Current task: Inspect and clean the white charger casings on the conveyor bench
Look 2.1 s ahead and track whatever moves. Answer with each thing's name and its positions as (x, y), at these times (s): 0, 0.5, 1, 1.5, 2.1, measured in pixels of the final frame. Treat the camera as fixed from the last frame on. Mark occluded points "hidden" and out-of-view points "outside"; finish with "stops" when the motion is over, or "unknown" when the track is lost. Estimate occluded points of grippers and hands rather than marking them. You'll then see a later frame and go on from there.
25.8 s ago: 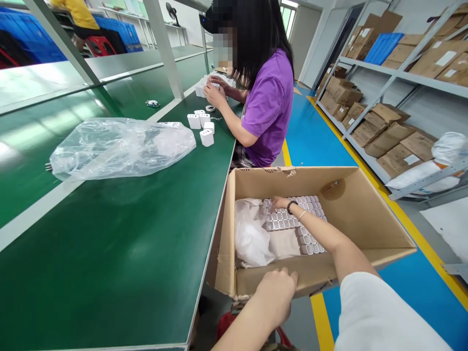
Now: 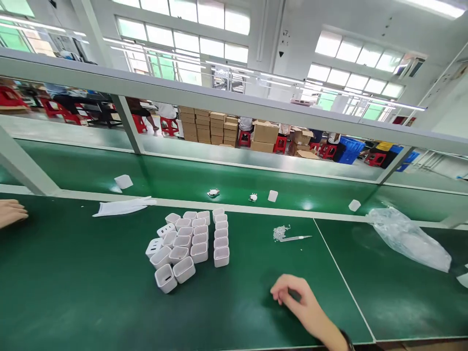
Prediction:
white charger casing: (222, 256) (222, 256) (222, 256) (222, 256) (238, 251)

